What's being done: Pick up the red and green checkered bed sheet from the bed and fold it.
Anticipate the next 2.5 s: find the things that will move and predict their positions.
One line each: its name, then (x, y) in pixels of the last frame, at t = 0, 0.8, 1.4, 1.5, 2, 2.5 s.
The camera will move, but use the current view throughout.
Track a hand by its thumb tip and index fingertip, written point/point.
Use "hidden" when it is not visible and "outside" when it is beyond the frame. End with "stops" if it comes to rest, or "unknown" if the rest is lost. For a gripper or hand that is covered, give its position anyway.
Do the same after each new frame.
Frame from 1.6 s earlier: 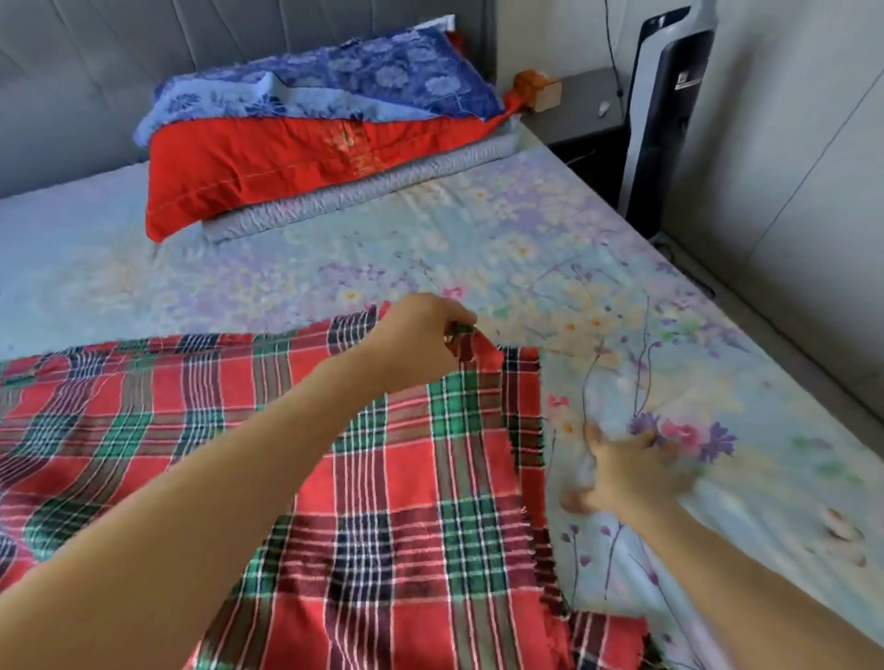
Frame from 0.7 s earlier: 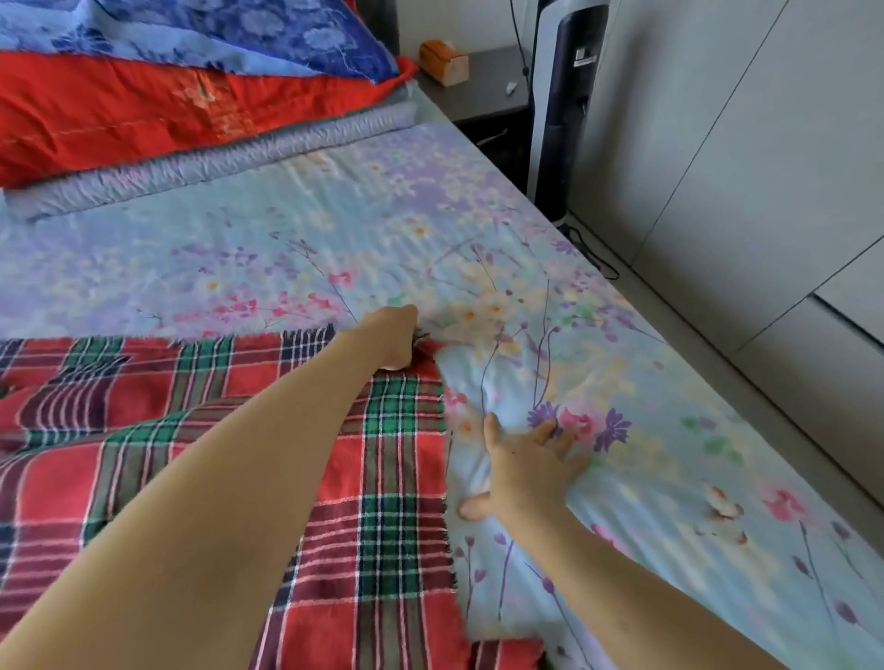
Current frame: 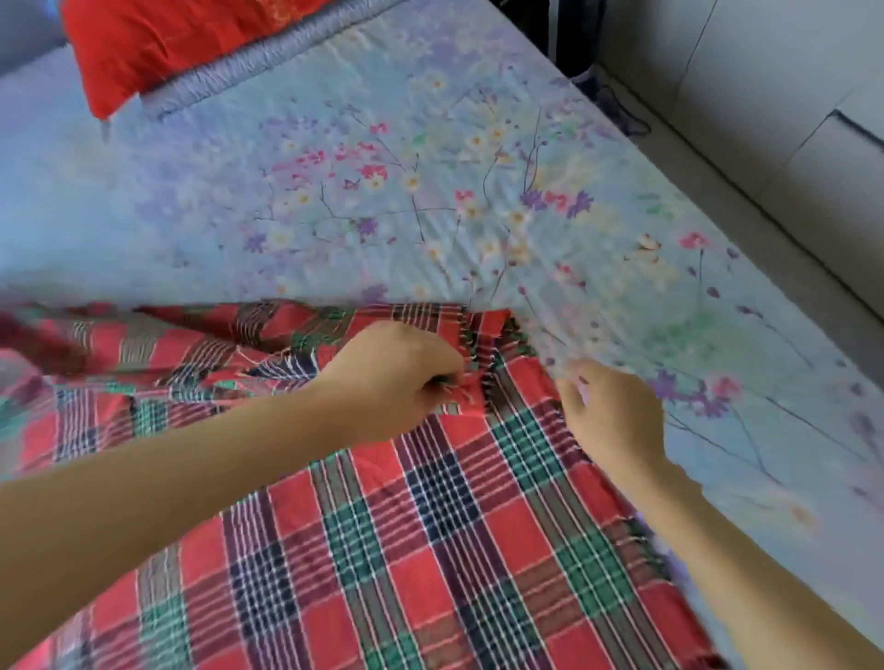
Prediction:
red and green checkered bed sheet: (331, 532) outside outside outside outside outside
left hand: (442, 387)/(433, 395) outside outside outside outside outside
right hand: (571, 376)/(568, 376) outside outside outside outside outside

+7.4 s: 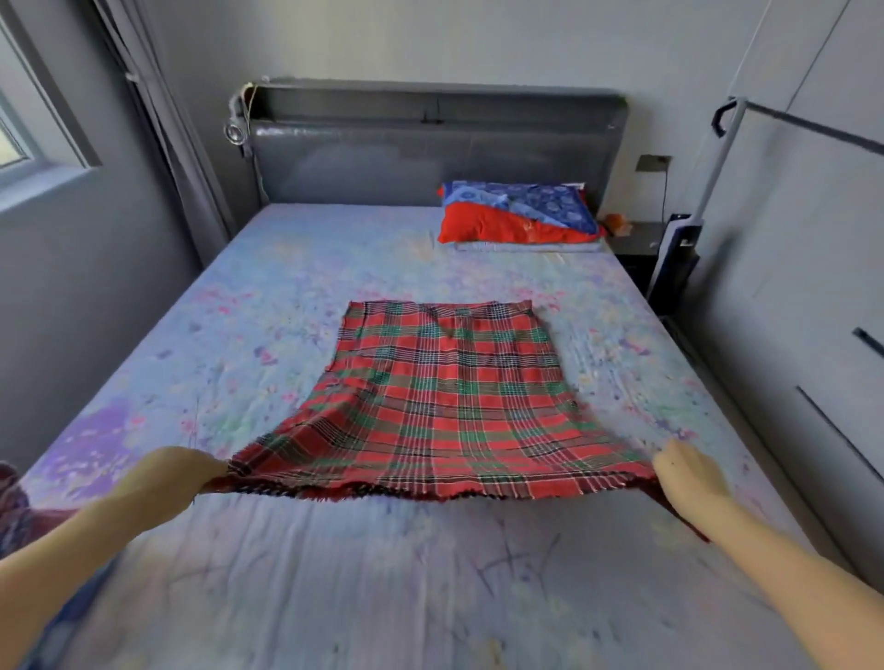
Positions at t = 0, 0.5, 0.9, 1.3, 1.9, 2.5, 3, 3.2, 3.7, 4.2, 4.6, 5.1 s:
red and green checkered bed sheet: (442, 401) (456, 481) (469, 556) (423, 491) (423, 446) (448, 440) (438, 424) (435, 413) (442, 405) (439, 401) (423, 419) (432, 429)

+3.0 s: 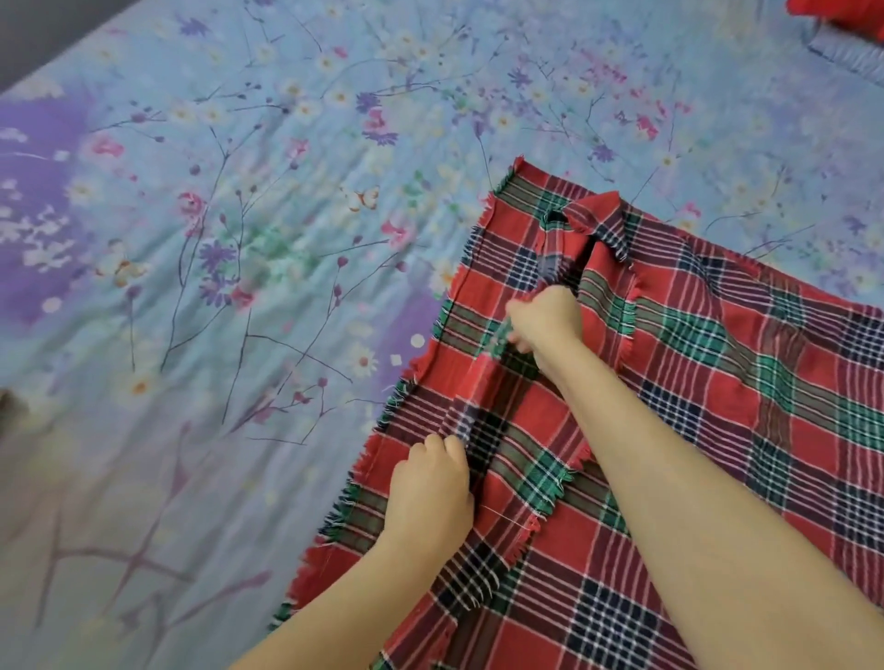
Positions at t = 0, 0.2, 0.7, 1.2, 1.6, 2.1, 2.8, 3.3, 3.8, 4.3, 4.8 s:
red and green checkered bed sheet: (691, 456) (701, 435) (709, 412) (673, 373) (606, 376) (609, 397) (625, 469) (599, 466) (608, 469) (604, 493) (604, 493)
left hand: (463, 464)/(457, 455) (377, 416)/(376, 434) (449, 311)/(439, 315) (572, 193)/(559, 173) (532, 169)/(532, 173) (525, 193)/(508, 182) (715, 313)/(714, 279) (741, 305)/(736, 278) (734, 306)/(733, 275) (745, 302)/(740, 274) (590, 418)/(576, 384)
right hand: (514, 306)/(517, 322) (472, 281)/(476, 281) (563, 253)/(594, 226) (619, 162)/(616, 168) (554, 163)/(554, 157) (530, 169)/(542, 148) (873, 350)/(870, 315) outside outside outside (763, 470)/(777, 451)

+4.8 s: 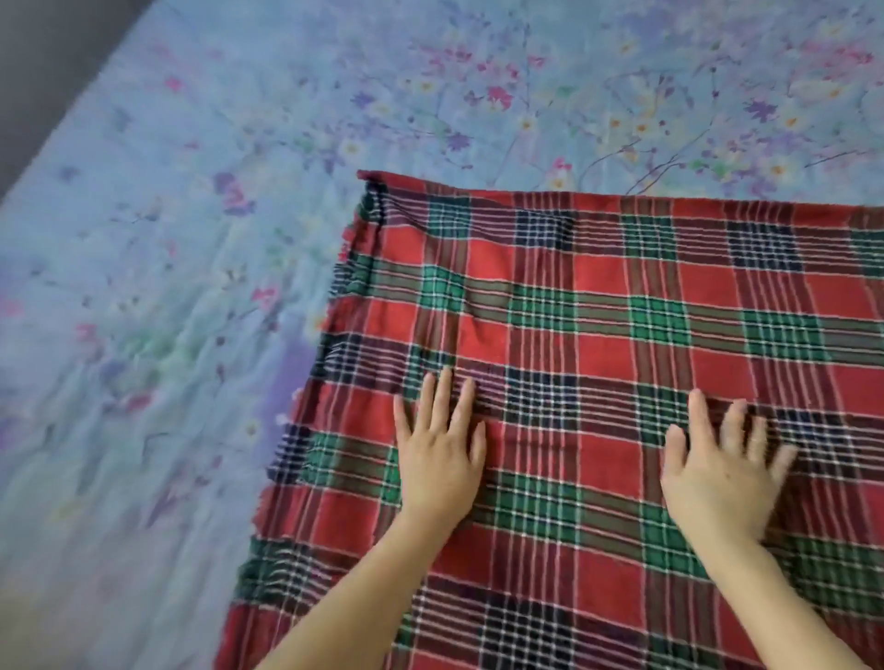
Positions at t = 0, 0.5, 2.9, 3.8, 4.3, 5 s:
red and green checkered bed sheet: (608, 483) (617, 515) (563, 567) (585, 506) (589, 410) (567, 399)
left hand: (478, 425)/(467, 390) (264, 663)/(248, 649) unknown
right hand: (680, 428)/(705, 399) (317, 661)/(324, 599) outside unknown

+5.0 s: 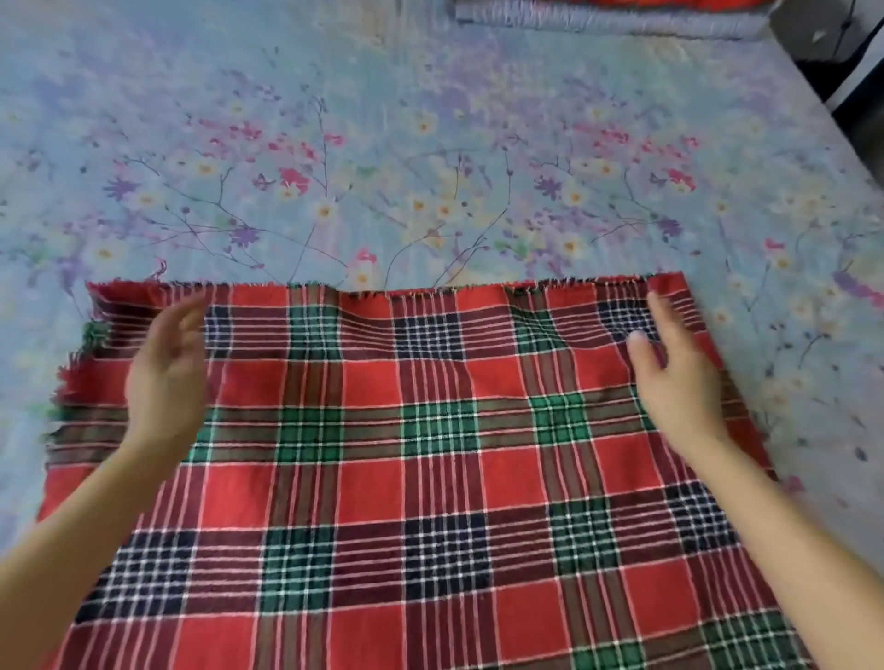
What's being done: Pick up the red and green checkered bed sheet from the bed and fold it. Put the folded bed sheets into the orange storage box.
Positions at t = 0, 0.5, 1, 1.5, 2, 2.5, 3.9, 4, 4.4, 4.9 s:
red and green checkered bed sheet: (428, 483) (428, 483) (409, 499) (309, 513) (286, 511) (262, 509) outside stops
left hand: (202, 334)/(205, 292) (373, 344)/(353, 308) (225, 667)/(213, 592) outside outside outside outside unknown
right hand: (634, 327)/(652, 289) (701, 424)/(719, 394) outside outside outside outside outside outside unknown

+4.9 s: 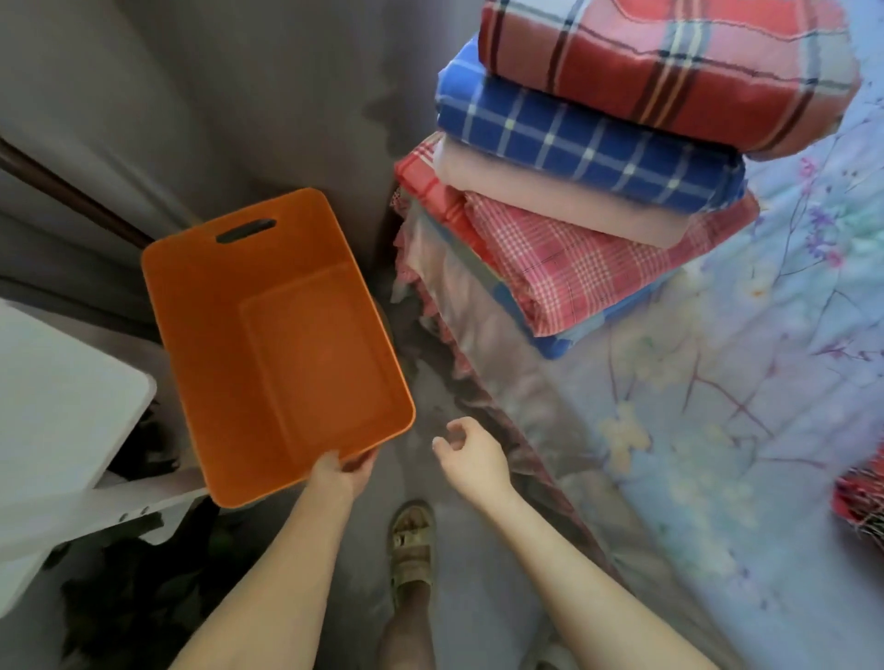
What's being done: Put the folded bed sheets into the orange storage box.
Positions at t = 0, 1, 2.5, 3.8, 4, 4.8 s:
red and green checkered bed sheet: (865, 500) (865, 500) outside outside outside (752, 337)
orange storage box: (276, 352) outside (866, 346) stops
right hand: (438, 433)/(449, 419) outside outside unknown

